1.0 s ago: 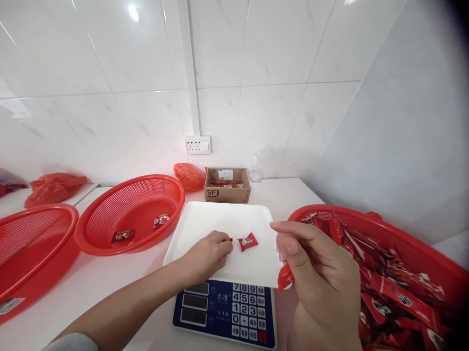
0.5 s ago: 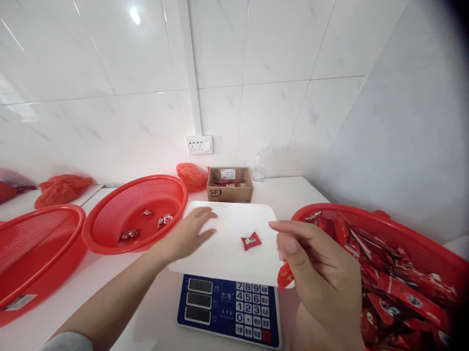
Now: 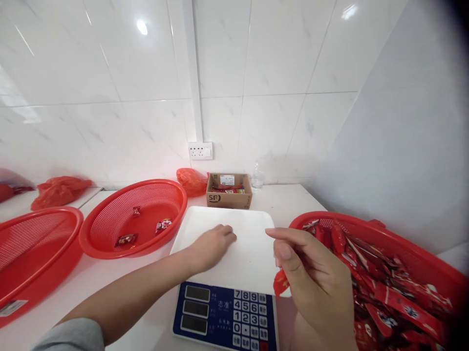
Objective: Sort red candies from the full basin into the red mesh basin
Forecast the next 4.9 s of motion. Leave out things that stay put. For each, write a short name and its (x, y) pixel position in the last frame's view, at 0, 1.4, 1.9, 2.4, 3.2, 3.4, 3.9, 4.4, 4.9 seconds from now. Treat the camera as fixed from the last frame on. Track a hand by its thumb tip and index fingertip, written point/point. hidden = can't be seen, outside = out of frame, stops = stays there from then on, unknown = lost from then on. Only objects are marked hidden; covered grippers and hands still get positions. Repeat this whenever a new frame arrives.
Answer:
orange-red wrapped candy: (281, 283) (196, 240) stops
orange-red wrapped candy: hidden hidden hidden hidden (276, 220) (215, 228) (201, 225) (188, 223) (192, 230)
left hand: (222, 241)/(233, 244) (216, 241)/(222, 230) (210, 239)/(216, 230) (212, 243)/(219, 235) (217, 248)/(229, 225) (203, 218)/(224, 216) (199, 217)/(200, 212) (203, 219)/(197, 218) (209, 230)/(207, 223)
right hand: (275, 239)/(264, 233) (316, 295)/(319, 280) (323, 301)/(321, 281) unknown

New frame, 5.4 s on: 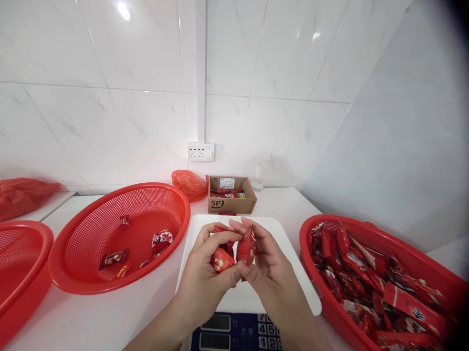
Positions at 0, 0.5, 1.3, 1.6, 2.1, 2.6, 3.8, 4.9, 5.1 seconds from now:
orange-red wrapped candy: (222, 259) (224, 263) (225, 267) (224, 266) (208, 257) (208, 254) (221, 252) stops
red candy with gold pattern: (246, 248) (251, 253) (255, 258) (254, 256) (281, 238) (275, 240) hidden hidden hidden
dark red candy with cartoon print: hidden hidden hidden hidden hidden hidden (242, 251) (253, 256) (254, 256)
left hand: (250, 264)/(244, 241) (252, 267)/(251, 241) (248, 264)/(251, 245) (245, 262)/(250, 247) (233, 251)/(229, 233) (231, 248)/(227, 231) (246, 256)/(227, 235) (241, 250)/(230, 247) (240, 250)/(228, 247)
right hand: (236, 258)/(238, 219) (240, 264)/(242, 222) (242, 266)/(238, 239) (241, 260)/(236, 235) (284, 234)/(264, 225) (278, 237)/(259, 228) (250, 244)/(247, 250) (252, 271)/(235, 244) (246, 266)/(233, 247)

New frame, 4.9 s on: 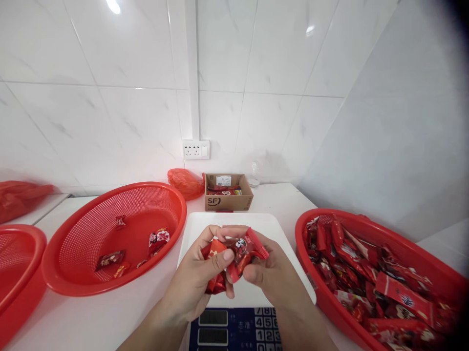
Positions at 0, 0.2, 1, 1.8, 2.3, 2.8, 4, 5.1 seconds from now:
orange-red wrapped candy: (216, 250) (216, 250) (200, 241) (218, 238) (229, 233) (239, 250) (249, 250) (233, 228)
dark red candy with cartoon print: (246, 252) (247, 252) (253, 233) hidden hidden hidden hidden (252, 240)
red candy with white oval label: (216, 283) (216, 283) (196, 258) (219, 268) (224, 265) (219, 282) (219, 292) (210, 256)
left hand: (234, 247)/(225, 244) (233, 246)/(222, 244) (202, 222)/(203, 218) (224, 232)/(211, 208) (227, 234)/(236, 234) (233, 239)/(230, 263) (241, 256)/(239, 264) (208, 229)/(206, 217)
right hand: (244, 267)/(228, 241) (238, 262)/(226, 244) (245, 239)/(244, 220) (218, 259)/(215, 248) (233, 238)/(236, 247) (234, 259)/(236, 253) (236, 261)/(234, 260) (217, 259)/(213, 262)

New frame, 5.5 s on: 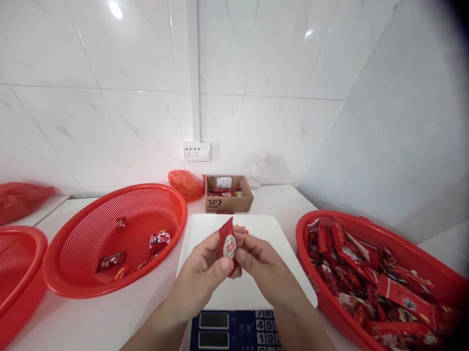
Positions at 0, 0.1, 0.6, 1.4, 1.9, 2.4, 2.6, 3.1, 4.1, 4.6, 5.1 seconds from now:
red candy with white oval label: (229, 245) (228, 245) (233, 249) (244, 250) (244, 250) (245, 249) (250, 252) (255, 254) (227, 292) stops
left hand: (231, 256)/(244, 235) (231, 257)/(243, 237) (244, 264)/(237, 253) (247, 264)/(246, 257) (246, 260)/(245, 245) (238, 254)/(236, 248) (233, 253)/(225, 246) (205, 234)/(203, 230) (172, 234)/(177, 226) (172, 239)/(177, 230) (179, 244)/(184, 234)
right hand: (233, 248)/(227, 259) (231, 248)/(226, 259) (234, 265)/(224, 244) (247, 256)/(239, 247) (239, 259)/(226, 239) (241, 254)/(227, 236) (241, 270)/(229, 243) (233, 266)/(231, 252) (328, 272)/(322, 260) (338, 301)/(317, 299) (340, 292)/(342, 305)

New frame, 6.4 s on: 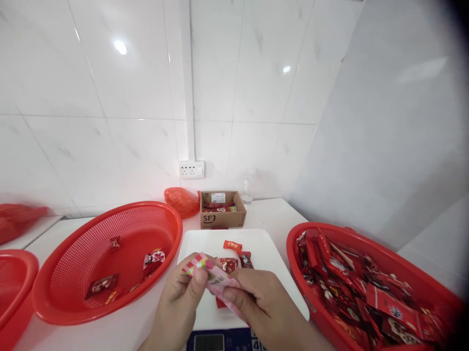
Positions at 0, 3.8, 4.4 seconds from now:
red candy with white oval label: (221, 302) (221, 302) (236, 268)
pink snack packet: (216, 280) (320, 235) (321, 235)
red mesh basin: (15, 291) hidden (153, 235)
right hand: (221, 282)/(239, 309) (323, 241)/(310, 256) (324, 240)/(310, 254)

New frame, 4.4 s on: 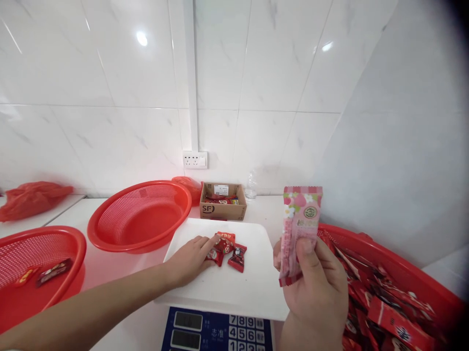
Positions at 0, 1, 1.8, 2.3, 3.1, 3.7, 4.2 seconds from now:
orange-red wrapped candy: (226, 236) (226, 236) (226, 236) (226, 236) (226, 236) (233, 238) (213, 238)
red candy with gold pattern: (225, 246) (225, 246) (225, 240) (210, 239) (174, 233) (151, 230) (151, 230)
red candy with white oval label: (215, 255) (152, 204) (152, 234) (152, 234) hidden hidden hidden
left hand: (213, 262)/(220, 238) (156, 203)/(152, 200) (220, 251)/(226, 231) (208, 244)/(207, 242) (170, 218)/(169, 208) (229, 244)/(237, 237) (206, 237)/(213, 239)

